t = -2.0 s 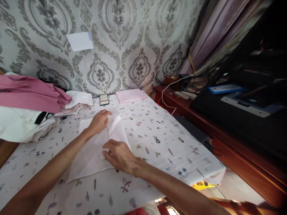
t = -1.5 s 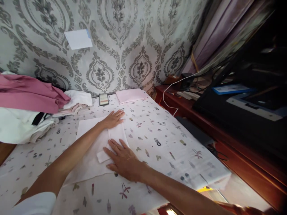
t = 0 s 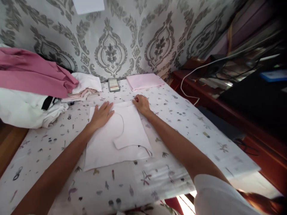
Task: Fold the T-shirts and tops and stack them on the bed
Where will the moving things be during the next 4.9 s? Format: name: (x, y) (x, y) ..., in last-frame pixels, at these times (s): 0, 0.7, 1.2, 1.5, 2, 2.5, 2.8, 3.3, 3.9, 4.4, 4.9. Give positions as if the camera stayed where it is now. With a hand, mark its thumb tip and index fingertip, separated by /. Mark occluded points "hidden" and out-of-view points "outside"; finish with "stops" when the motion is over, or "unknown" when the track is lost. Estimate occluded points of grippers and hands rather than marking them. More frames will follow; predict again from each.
white top: (116, 134) (113, 131) (115, 126) (115, 126) (117, 132) (120, 132) (129, 136) (135, 138) (137, 150) (137, 150) (132, 137)
left hand: (112, 111)/(112, 104) (164, 184)/(162, 151) (129, 149)/(128, 131) (119, 161)/(119, 141) (91, 110)/(90, 108) (100, 101)/(98, 98) (124, 99)/(120, 99) (127, 101)/(125, 101) (135, 128)/(133, 119) (168, 176)/(156, 143) (116, 138)/(112, 129)
right hand: (134, 101)/(133, 101) (136, 99)/(133, 99) (125, 113)/(122, 108) (117, 140)/(115, 129) (89, 174)/(85, 165) (109, 162)/(101, 167) (134, 163)/(127, 165) (142, 161)/(135, 158) (114, 121)/(114, 120) (111, 118)/(107, 111) (130, 103)/(128, 99)

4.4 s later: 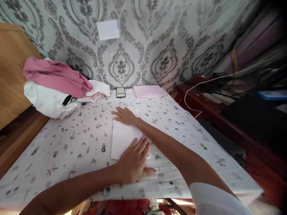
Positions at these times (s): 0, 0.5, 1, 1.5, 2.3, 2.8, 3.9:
white top: (125, 135) (128, 132) (130, 132) (122, 126) (122, 124) (123, 126) (126, 124)
left hand: (156, 173)/(150, 144) (115, 132)/(113, 125) (125, 142)/(122, 142) (105, 123)/(103, 120) (110, 136)/(111, 138) (124, 129)/(122, 119) (110, 123)/(104, 122)
right hand: (114, 117)/(111, 112) (132, 107)/(131, 104) (127, 111)/(128, 109) (142, 113)/(142, 110) (145, 119)/(142, 121) (124, 118)/(122, 111) (145, 114)/(144, 112)

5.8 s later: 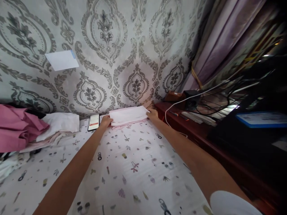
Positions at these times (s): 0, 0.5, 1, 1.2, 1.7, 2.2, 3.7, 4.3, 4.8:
white T-shirt: (61, 124) (61, 124) (61, 124) (61, 124) (63, 123) (54, 116) (64, 210) (84, 201) (78, 210)
left hand: (115, 119)/(114, 117) (122, 120)/(118, 113) (115, 135)/(113, 126) (96, 151)/(99, 141) (53, 130)/(57, 127) (7, 92)/(15, 94) unknown
right hand: (148, 113)/(146, 110) (131, 115)/(130, 110) (130, 119)/(129, 114) (129, 126)/(128, 121) (111, 154)/(111, 147) (112, 153)/(112, 146) (108, 138)/(115, 137) (116, 195)/(117, 173) (121, 189)/(121, 175)

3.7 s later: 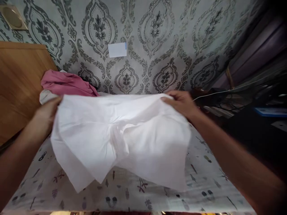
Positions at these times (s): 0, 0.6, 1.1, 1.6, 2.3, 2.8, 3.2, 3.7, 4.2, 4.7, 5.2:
white T-shirt: (122, 136) (124, 142) (125, 141) (121, 138) (123, 136) (120, 134) (120, 141) (125, 149) (128, 149) (143, 146) (147, 148)
right hand: (162, 98)/(163, 101) (150, 139)/(149, 131) (153, 137)/(151, 132) (155, 136)/(153, 137) (154, 140)/(153, 138) (154, 159)/(150, 157) (178, 156)/(172, 158) (162, 131)/(161, 126) (159, 137)/(163, 133) (185, 154)/(180, 153) (202, 161)/(197, 162)

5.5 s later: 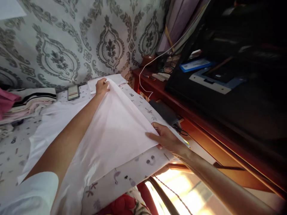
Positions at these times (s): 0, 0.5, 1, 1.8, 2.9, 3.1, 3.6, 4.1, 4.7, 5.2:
white T-shirt: (103, 135) (99, 140) (96, 139) (97, 135) (94, 127) (94, 127) (93, 133) (90, 132) (86, 139) (82, 141)
smartphone: (73, 93) (73, 93) (73, 93) (73, 93) (79, 91) stops
left hand: (108, 83)/(108, 83) (107, 114)/(109, 106) (58, 106)/(60, 103) (53, 103)/(55, 102) (79, 97)/(74, 89) (79, 97)/(74, 89) (53, 110)/(52, 110) (47, 114)/(45, 116) (39, 117)/(39, 116) (38, 131)/(42, 123)
right hand: (143, 133)/(150, 134) (138, 126)/(134, 121) (104, 101)/(104, 97) (104, 101)/(104, 97) (82, 92)/(79, 86) (83, 91)/(80, 86) (69, 103)/(72, 104) (66, 99)/(63, 96) (60, 114)/(57, 110) (45, 206)/(41, 199)

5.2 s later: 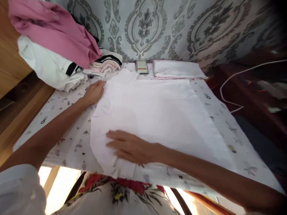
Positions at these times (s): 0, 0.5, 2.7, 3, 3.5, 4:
white T-shirt: (152, 119) (149, 122) (149, 123) (148, 125) (152, 129) (152, 129)
left hand: (105, 90)/(108, 84) (106, 174)/(118, 171) (124, 70)/(122, 69) (122, 66)/(117, 63) (119, 108)/(120, 111) (124, 101)/(127, 100)
right hand: (115, 153)/(107, 145) (152, 170)/(146, 156) (179, 80)/(176, 78) (186, 79)/(182, 77) (193, 100)/(186, 100) (193, 99)/(188, 98)

